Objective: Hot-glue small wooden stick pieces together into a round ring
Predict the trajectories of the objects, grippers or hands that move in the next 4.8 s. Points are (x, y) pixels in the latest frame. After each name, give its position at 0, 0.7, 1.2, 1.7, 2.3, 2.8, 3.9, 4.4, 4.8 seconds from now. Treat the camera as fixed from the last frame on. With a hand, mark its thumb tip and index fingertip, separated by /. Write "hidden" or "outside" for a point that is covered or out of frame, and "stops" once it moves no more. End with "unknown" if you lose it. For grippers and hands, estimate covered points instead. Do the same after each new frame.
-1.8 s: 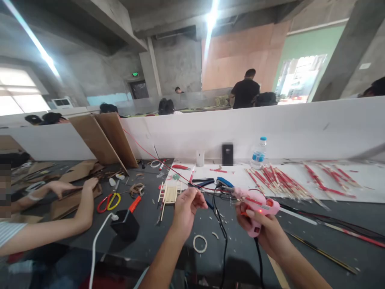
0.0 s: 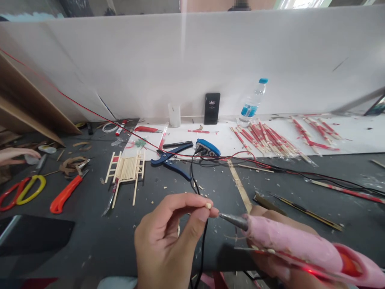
small wooden stick piece: (208, 206) (216, 210) (220, 210) (220, 210) (222, 212) (222, 212) (222, 214) (224, 215) (226, 216)
left hand: (202, 204)/(209, 204) (211, 205)/(216, 205) (213, 207)/(218, 207) (211, 206)/(217, 207) (212, 210)/(220, 212) (212, 208)/(221, 210) (210, 209)/(221, 210) (213, 209)/(223, 215) (209, 215)/(223, 218)

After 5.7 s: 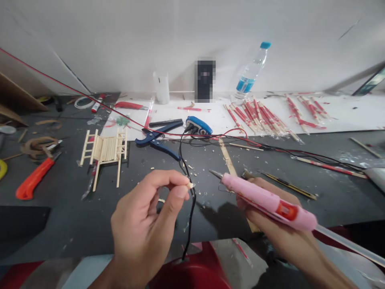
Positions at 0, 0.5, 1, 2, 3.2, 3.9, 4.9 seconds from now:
pink hot glue gun: (265, 201) (217, 200) (216, 201) (216, 201) (216, 201) (216, 201) (239, 196)
small wooden stick piece: (190, 185) (145, 175) (163, 206) (187, 190) (215, 212) (155, 178) hidden
left hand: (177, 180)/(185, 184) (146, 172)/(145, 173) (162, 199)/(162, 204) (182, 187)/(186, 191) (204, 214)/(214, 220) (153, 175)/(155, 176) (159, 173)/(161, 170)
right hand: (241, 201)/(245, 210) (232, 208)/(223, 201) (165, 220)/(153, 205) (221, 197)/(224, 211) (215, 211)/(217, 224) outside (244, 223)/(233, 202)

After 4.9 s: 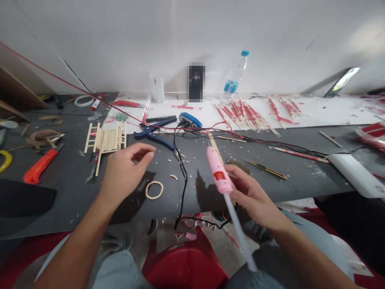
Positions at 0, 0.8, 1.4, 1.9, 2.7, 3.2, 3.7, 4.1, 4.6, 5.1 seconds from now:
pink hot glue gun: (219, 171) (227, 164) (224, 166) (228, 164) (230, 183) (232, 187) (237, 183) (237, 176) (243, 181) (244, 185)
small wooden stick piece: hidden (160, 162) (160, 162) (160, 162) (160, 162) (160, 162) (159, 162) (159, 162) (168, 156) (178, 164)
left hand: (155, 155)/(156, 153) (202, 195)/(206, 222) (199, 206)/(196, 212) (132, 173)/(153, 194) (151, 158)/(149, 154) (153, 164)/(154, 158) (159, 165)/(161, 164) (158, 166)/(160, 167) (166, 163)/(165, 165) (180, 171)/(176, 170)
right hand: (220, 187)/(214, 176) (211, 181)/(220, 172) (208, 183)/(214, 174) (226, 180)/(213, 178) (203, 194)/(222, 205) (215, 203)/(224, 207) (214, 198)/(225, 208) (219, 190)/(227, 205) (219, 199)/(228, 209) (218, 204)/(229, 209)

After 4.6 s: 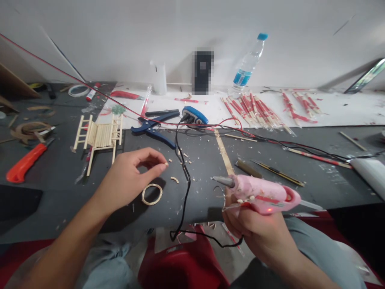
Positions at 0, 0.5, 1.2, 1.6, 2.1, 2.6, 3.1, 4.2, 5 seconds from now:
pink hot glue gun: (260, 193) (259, 197) (248, 202) (253, 197) (253, 200) (250, 203) (243, 201) (242, 203) (217, 177)
small wooden stick piece: (166, 165) (181, 185) (179, 189) (176, 186) (173, 186) (182, 188) (183, 189) (182, 188) hidden
left hand: (166, 164)/(165, 166) (182, 181)/(177, 181) (185, 192)/(178, 192) (186, 186)/(185, 184) (181, 188)/(172, 187) (191, 194)/(180, 188) (192, 195)/(181, 188) (187, 190)/(179, 189) (148, 167)/(139, 164)
right hand: (229, 214)/(242, 228) (227, 219)/(241, 227) (220, 223)/(237, 231) (219, 216)/(235, 228) (220, 216)/(231, 227) (222, 224)/(233, 229) (221, 224)/(229, 226) (217, 220)/(235, 227) (225, 189)/(223, 180)

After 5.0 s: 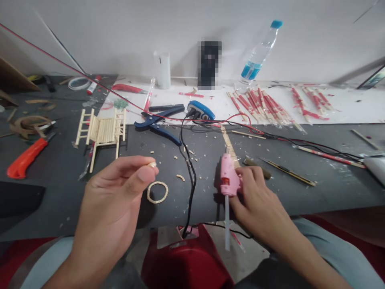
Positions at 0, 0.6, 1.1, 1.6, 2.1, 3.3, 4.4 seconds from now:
pink hot glue gun: (229, 176) (216, 184) stops
small wooden stick piece: (153, 165) (150, 172) (163, 176) (188, 184) (189, 187) (191, 191) (179, 181)
curved wooden segment: (180, 177) (186, 178) (191, 178) (197, 182) (195, 185) (191, 190) (188, 178)
left hand: (158, 165)/(147, 161) (157, 172)/(143, 169) (164, 174)/(161, 175) (194, 186)/(184, 181) (194, 186)/(186, 185) (193, 195)/(189, 189) (180, 185)/(174, 181)
right hand: (233, 188)/(231, 178) (180, 174)/(184, 182) (188, 181)/(194, 185) (196, 182)/(202, 181) (193, 189)/(202, 188) (191, 192)/(196, 194) (189, 183)/(190, 182)

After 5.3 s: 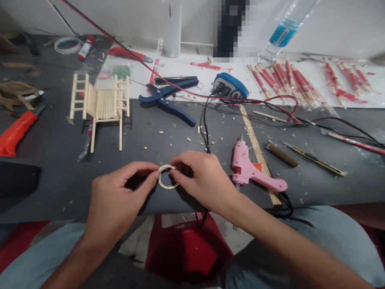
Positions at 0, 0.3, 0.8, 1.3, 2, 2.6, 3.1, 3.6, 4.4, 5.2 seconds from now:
small wooden stick piece: (161, 169) (164, 169) (163, 170) (161, 172) (162, 169) (162, 169) (171, 177) (194, 184) (199, 185) (187, 172)
curved wooden segment: (170, 166) (171, 167) (170, 167) (167, 167) (168, 166) (169, 167) (181, 173) (205, 180) (210, 181) (202, 170)
left hand: (157, 170)/(157, 169) (158, 173)/(162, 172) (158, 174)/(162, 173) (152, 175)/(157, 173) (158, 172)/(159, 171) (158, 170)/(159, 171) (163, 178)/(166, 176) (188, 184)/(192, 183) (191, 187)/(197, 191) (182, 176)/(182, 171)
right hand: (174, 169)/(169, 171) (177, 167)/(170, 170) (175, 168)/(169, 170) (172, 166)/(168, 169) (172, 166)/(170, 170) (172, 166)/(171, 169) (179, 179)/(171, 174) (194, 184)/(197, 182) (201, 183)/(199, 190) (209, 170)/(201, 146)

